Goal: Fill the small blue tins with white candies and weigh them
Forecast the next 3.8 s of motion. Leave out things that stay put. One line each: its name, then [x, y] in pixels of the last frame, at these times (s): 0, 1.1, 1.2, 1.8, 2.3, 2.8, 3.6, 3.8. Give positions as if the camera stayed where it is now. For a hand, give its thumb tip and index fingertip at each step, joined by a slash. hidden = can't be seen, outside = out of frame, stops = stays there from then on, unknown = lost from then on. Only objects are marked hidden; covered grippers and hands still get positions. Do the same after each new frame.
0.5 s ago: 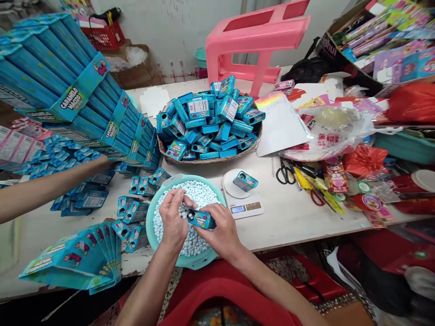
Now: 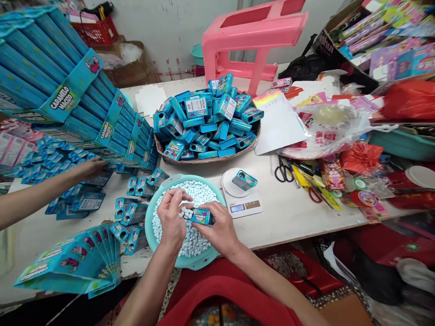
small blue candy tin: [198, 216] [212, 219] [214, 219] [197, 223] [198, 220] [195, 220] [212, 229] [244, 232]
left hand: [182, 193]/[185, 194] [198, 201]/[195, 202] [194, 200]/[190, 205] [172, 200]/[173, 204] [174, 196]/[174, 202] [172, 194]/[174, 198] [165, 194]/[167, 193] [193, 206]/[190, 200]
right hand: [195, 224]/[198, 212] [209, 226]/[214, 213] [210, 226]/[215, 213] [192, 228]/[193, 217] [192, 227]/[193, 216] [190, 225]/[191, 214] [207, 237]/[212, 220] [243, 238]/[246, 226]

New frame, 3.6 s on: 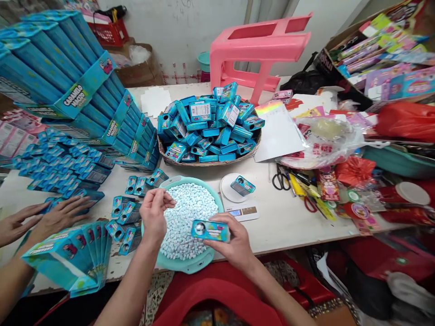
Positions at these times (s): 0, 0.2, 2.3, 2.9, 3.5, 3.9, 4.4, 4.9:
small blue candy tin: [243, 187] [243, 187] [243, 187] [243, 187] [243, 187] [244, 186] [217, 213] [210, 213]
small blue candy tin: [210, 231] [242, 236] [253, 233] stops
left hand: [166, 194]/[169, 194] [192, 208]/[189, 202] [192, 208]/[191, 209] [176, 198]/[178, 200] [176, 193]/[177, 198] [181, 195]/[184, 201] [193, 183]/[199, 197] [192, 185]/[196, 196]
right hand: [206, 239]/[211, 222] [240, 242]/[244, 230] unknown

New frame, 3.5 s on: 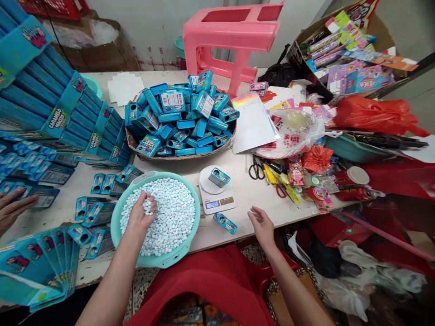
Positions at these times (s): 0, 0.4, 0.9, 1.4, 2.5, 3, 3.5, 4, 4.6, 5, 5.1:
small blue candy tin: [219, 177] [219, 178] [186, 207] [179, 207] [219, 179] [219, 179] [219, 179] [230, 186] [216, 194] stops
left hand: [146, 190]/[147, 195] [152, 191]/[155, 198] [150, 179]/[160, 192] [152, 180]/[159, 192] [167, 196]/[165, 195] [172, 190]/[171, 190] [207, 180]/[207, 173] [233, 192]/[233, 181] [200, 176]/[203, 180] [205, 180]/[204, 180] [207, 182]/[205, 179]
right hand: [250, 213]/[252, 207] [218, 181]/[222, 174] [185, 215]/[184, 201] [178, 214]/[178, 200] [219, 182]/[223, 174] [247, 203]/[247, 200] [251, 222]/[250, 219] [241, 208]/[249, 193] [217, 202]/[221, 191] stops

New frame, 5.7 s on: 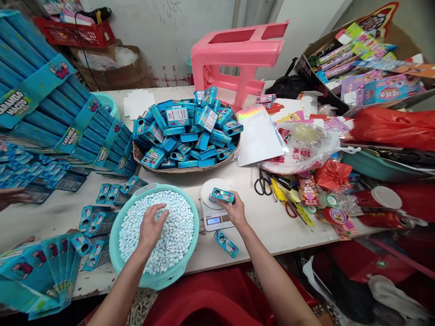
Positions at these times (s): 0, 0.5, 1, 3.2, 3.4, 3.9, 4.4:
small blue candy tin: [222, 197] [222, 194] [222, 194] [82, 196] [81, 201] stops
small blue candy tin: [226, 244] [226, 244] [226, 244] [218, 192] [218, 192] [218, 192] [213, 194]
left hand: [168, 210]/[167, 207] [179, 201]/[181, 199] [216, 186]/[218, 184] [88, 194]/[82, 195] [146, 209]/[146, 203] [168, 210]/[167, 214] [147, 197]/[148, 205]
right hand: [219, 201]/[225, 194] [243, 213]/[248, 206] [256, 234]/[257, 231] [216, 197]/[221, 187] [231, 200]/[236, 192] [242, 215]/[243, 211] [208, 199]/[212, 189]

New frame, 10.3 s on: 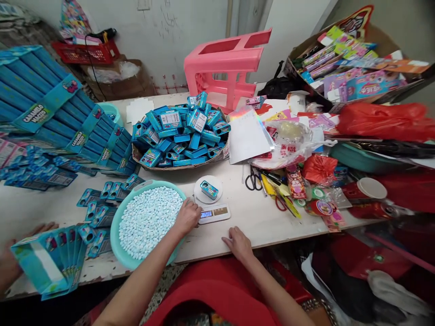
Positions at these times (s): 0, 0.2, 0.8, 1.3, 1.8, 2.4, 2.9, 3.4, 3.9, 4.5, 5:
small blue candy tin: [209, 189] [209, 189] [209, 189] [209, 189] [209, 189] [209, 189] [212, 184] [51, 213] [76, 217] stops
small blue candy tin: [216, 150] [216, 150] [216, 150] [216, 150] [216, 150] [216, 150] [231, 133] [240, 204] [231, 208] [223, 216] [197, 218]
left hand: [200, 213]/[201, 212] [180, 207]/[180, 204] [153, 202]/[154, 202] [205, 183]/[205, 183] [205, 181]/[204, 183] [169, 191]/[168, 194] [206, 185]/[209, 181] [62, 212]/[37, 218] [82, 217]/[69, 225] [178, 203]/[176, 196] [156, 204]/[155, 211]
right hand: [225, 238]/[230, 239] [224, 236]/[230, 239] [224, 233]/[229, 237] [226, 233]/[230, 236] [228, 231]/[230, 235] [226, 144]/[225, 133] [226, 135]/[232, 127] [235, 197]/[241, 196] [223, 204]/[230, 200] [215, 210]/[222, 206] [180, 217]/[188, 209]

